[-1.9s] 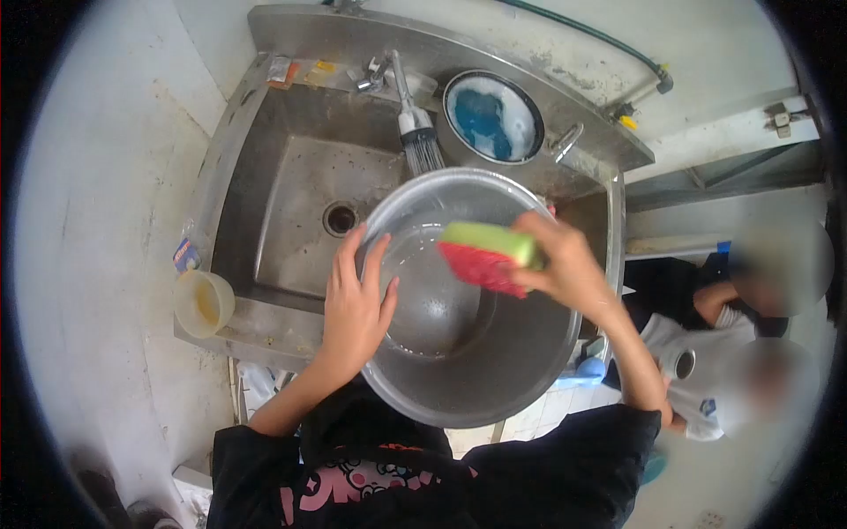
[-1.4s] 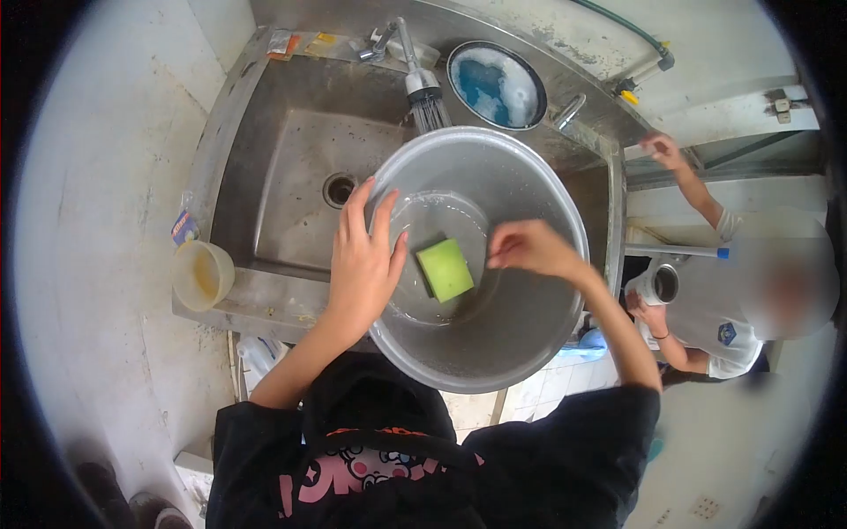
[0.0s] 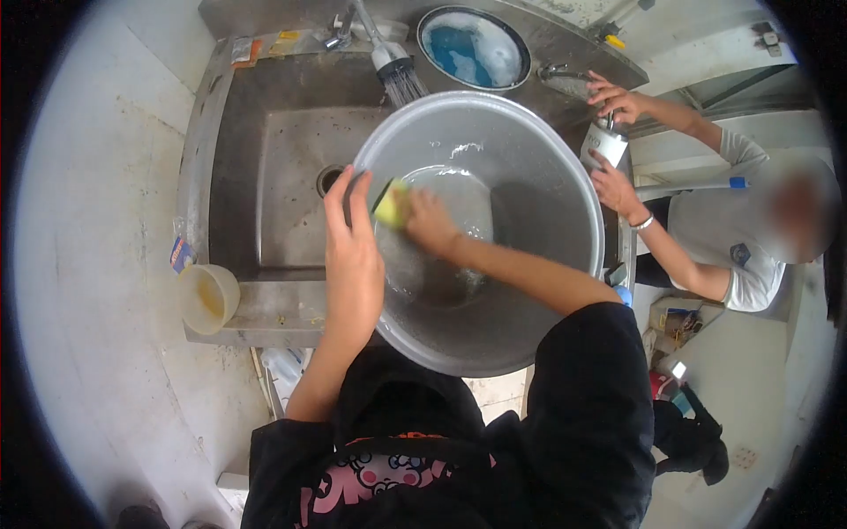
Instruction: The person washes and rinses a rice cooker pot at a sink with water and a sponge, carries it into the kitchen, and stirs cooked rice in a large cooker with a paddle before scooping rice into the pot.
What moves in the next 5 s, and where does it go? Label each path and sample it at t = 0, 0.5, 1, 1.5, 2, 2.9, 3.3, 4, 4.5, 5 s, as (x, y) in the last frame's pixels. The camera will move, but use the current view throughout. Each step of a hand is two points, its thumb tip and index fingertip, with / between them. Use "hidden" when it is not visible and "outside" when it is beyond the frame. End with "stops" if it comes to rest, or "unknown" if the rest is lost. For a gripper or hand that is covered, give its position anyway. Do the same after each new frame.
large gray metal rice cooker pot: (476, 233) (480, 239) (492, 239) (493, 239) (486, 239) (476, 247) (482, 241) (471, 206) (455, 199) (445, 192)
yellow-green sponge with red scouring side: (394, 205) (409, 187) (428, 157) (506, 289) (418, 261) (492, 42) (482, 56) stops
left hand: (357, 236)/(369, 177) (364, 223)/(370, 180) (366, 223)/(374, 176) (373, 225)/(375, 181) (368, 225)/(372, 179) (361, 223)/(341, 180) (368, 203)/(347, 169) (376, 137)/(364, 122) (414, 219)/(421, 186) (467, 195)/(466, 170)
right hand: (420, 220)/(407, 190) (400, 210)/(419, 182) (420, 155)/(408, 162) (512, 300)/(506, 280) (438, 270)/(423, 250) (486, 33)/(491, 32) (590, 164)/(603, 155) (595, 248)/(602, 227) (574, 236)/(587, 219) (560, 230)/(574, 215)

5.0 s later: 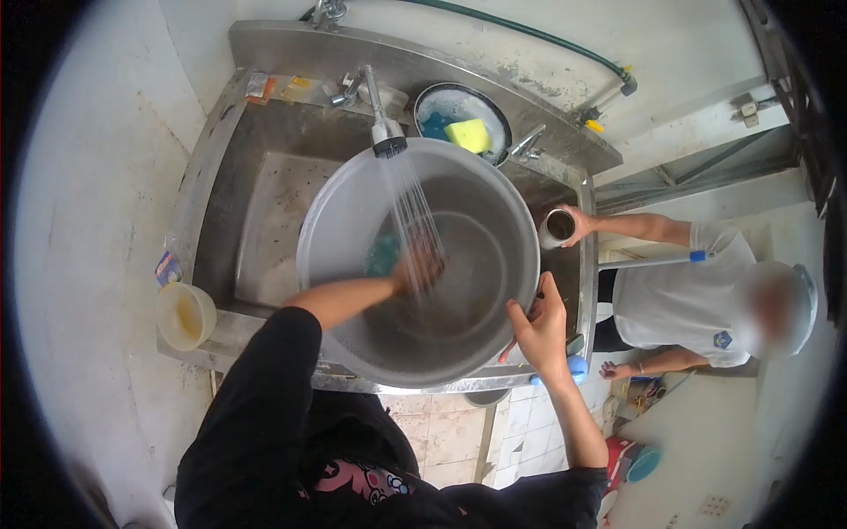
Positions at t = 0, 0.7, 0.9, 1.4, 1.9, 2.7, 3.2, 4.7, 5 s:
large gray metal rice cooker pot: (418, 262) (421, 262) (425, 263) (422, 266) (432, 270) (434, 270) (407, 312) (366, 274) (387, 297)
left hand: (437, 264)/(439, 240) (466, 317)/(487, 292) (399, 318)/(424, 316) (350, 268)/(362, 246) (358, 239)/(379, 222) (335, 335)/(349, 331) (318, 356)/(328, 354) (465, 225)/(452, 196) (457, 221)/(450, 193)
right hand: (514, 302)/(527, 290) (516, 304)/(525, 292) (524, 306)/(535, 298) (520, 307)/(530, 299) (521, 310)/(531, 297) (536, 297)/(557, 267) (528, 281)/(515, 279) (436, 307)/(418, 330) (464, 311)/(450, 330)

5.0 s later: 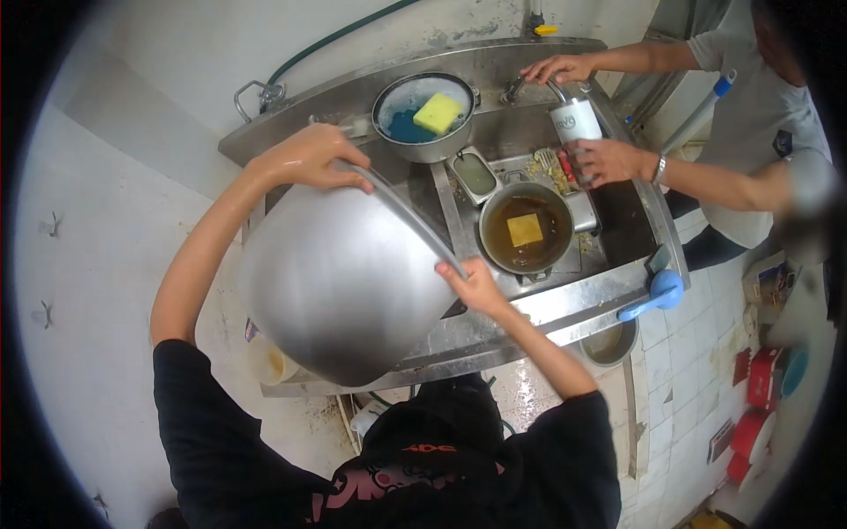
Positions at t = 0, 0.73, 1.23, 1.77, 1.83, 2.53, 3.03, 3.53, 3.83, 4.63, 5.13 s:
large gray metal rice cooker pot: (347, 275) (386, 270) (389, 258) (414, 255) (413, 256) (403, 257) (392, 258) (393, 259) (388, 258) (387, 258) (378, 254)
left hand: (363, 191)/(355, 173) (392, 362)/(375, 354) (443, 277)/(448, 263) (496, 270)/(496, 234) (505, 297)/(518, 263) (463, 274)/(472, 247) (396, 302)/(414, 283) (460, 260)/(462, 233) (474, 328)/(498, 310) (428, 267)/(439, 248) (385, 318)/(405, 310)
right hand: (439, 264)/(449, 288) (497, 248)/(493, 218) (486, 275)/(483, 240) (510, 263)/(491, 245) (511, 263)/(490, 245) (500, 272)/(481, 252) (483, 280)/(469, 256) (483, 287)/(465, 259) (473, 287)/(458, 257) (473, 291)/(460, 261) (460, 289)/(449, 258)

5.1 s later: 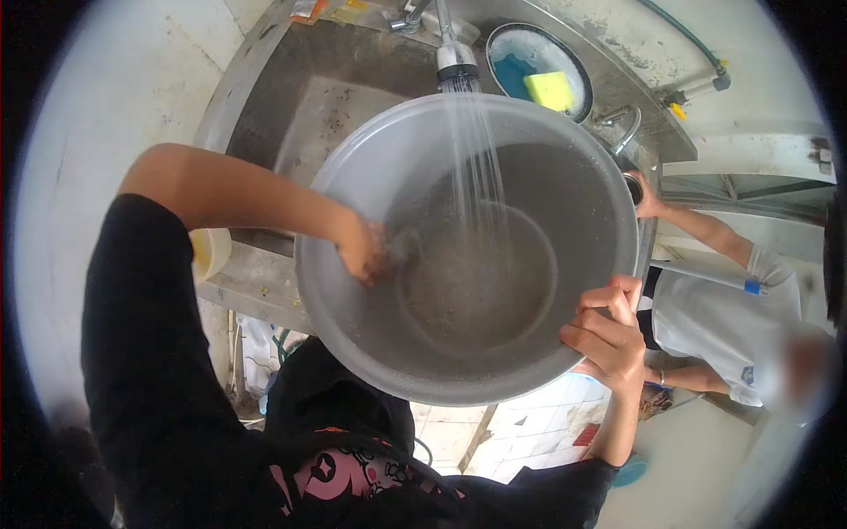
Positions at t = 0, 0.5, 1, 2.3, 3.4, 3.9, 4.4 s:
large gray metal rice cooker pot: (467, 249) (471, 250) (452, 255) (337, 183) (472, 232) (464, 218) (464, 215)
left hand: (362, 263)/(385, 262) (404, 250)/(430, 231) (394, 315)/(373, 326) (170, 231)/(194, 199) (325, 181)/(352, 183) (454, 200)/(478, 185) (457, 304)/(497, 293)
right hand: (564, 373)/(573, 334) (565, 372)/(574, 335) (541, 339)/(573, 296) (618, 221)/(562, 233) (568, 324)/(586, 309) (568, 315)/(573, 304) (566, 326)/(566, 310)

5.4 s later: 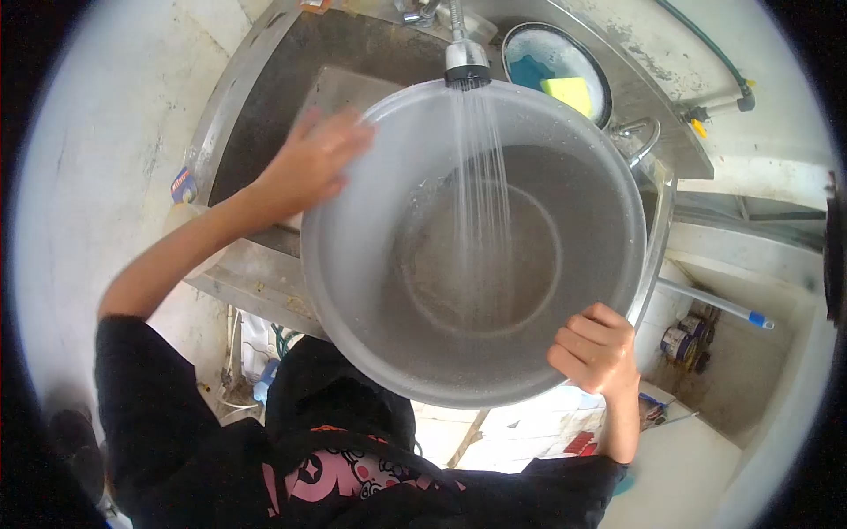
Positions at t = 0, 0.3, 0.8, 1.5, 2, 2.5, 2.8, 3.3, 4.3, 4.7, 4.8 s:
large gray metal rice cooker pot: (472, 243) (468, 228) (442, 212) (436, 215) (441, 221) (442, 218) (444, 227) (429, 341) (456, 313) (463, 331) (473, 352)
left hand: (344, 209)/(356, 181) (338, 173)/(327, 155) (317, 163)/(315, 130) (320, 169)/(312, 135) (326, 174)/(320, 140) (317, 172)/(309, 139) (307, 171)/(308, 139) (290, 162)/(303, 173) (405, 17)/(398, 4) (395, 6)/outside (411, 13)/(413, 5)
right hand: (561, 360)/(570, 356) (553, 357)/(556, 345) (489, 323)/(494, 284) (488, 317)/(497, 303) (534, 245)/(534, 210) (509, 348)/(530, 319) (529, 359)/(530, 352) (554, 418)/(603, 393) (589, 410)/(584, 415) (563, 410)/(564, 415) (556, 420)/(559, 425)

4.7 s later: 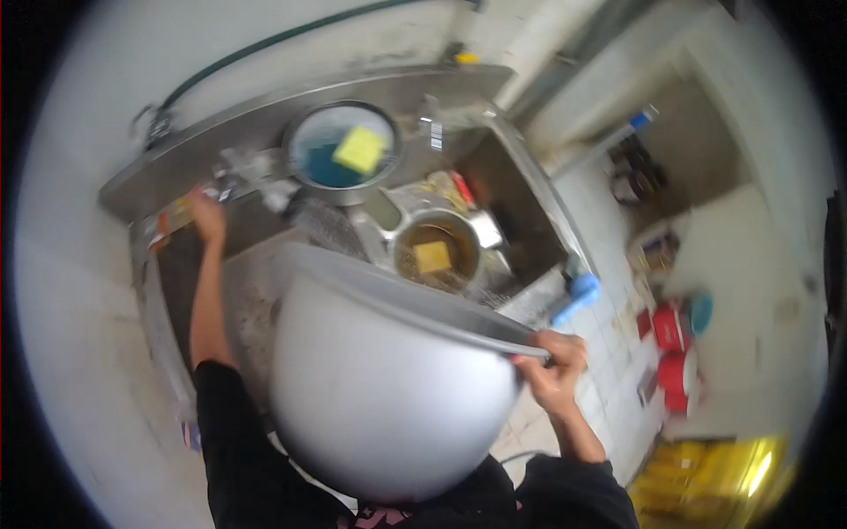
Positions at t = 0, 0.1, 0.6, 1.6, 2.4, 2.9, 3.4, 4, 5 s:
large gray metal rice cooker pot: (400, 370) (414, 376) (535, 420) (603, 228) (644, 440) (583, 499) (597, 468) (592, 448) (587, 453)
blue plastic ladle: (580, 295) (580, 295) (580, 295) (580, 295) (580, 295) (590, 284) (409, 285) (412, 339) (444, 326)
left hand: (207, 199)/(202, 189) (220, 196)/(216, 188) (359, 268)/(371, 262) (322, 347)/(322, 331) (554, 287)/(551, 285) (582, 301)/(577, 292) (396, 293)/(404, 309) (410, 357)/(414, 367) (439, 338)/(445, 332)
right hand: (506, 355)/(519, 353) (511, 362)/(525, 361) (597, 381)/(602, 379) (670, 306)/(649, 288) (677, 471)/(672, 475) (621, 517)/(611, 524) (637, 476)/(629, 482) (642, 454)/(635, 459) (631, 453)/(624, 464)

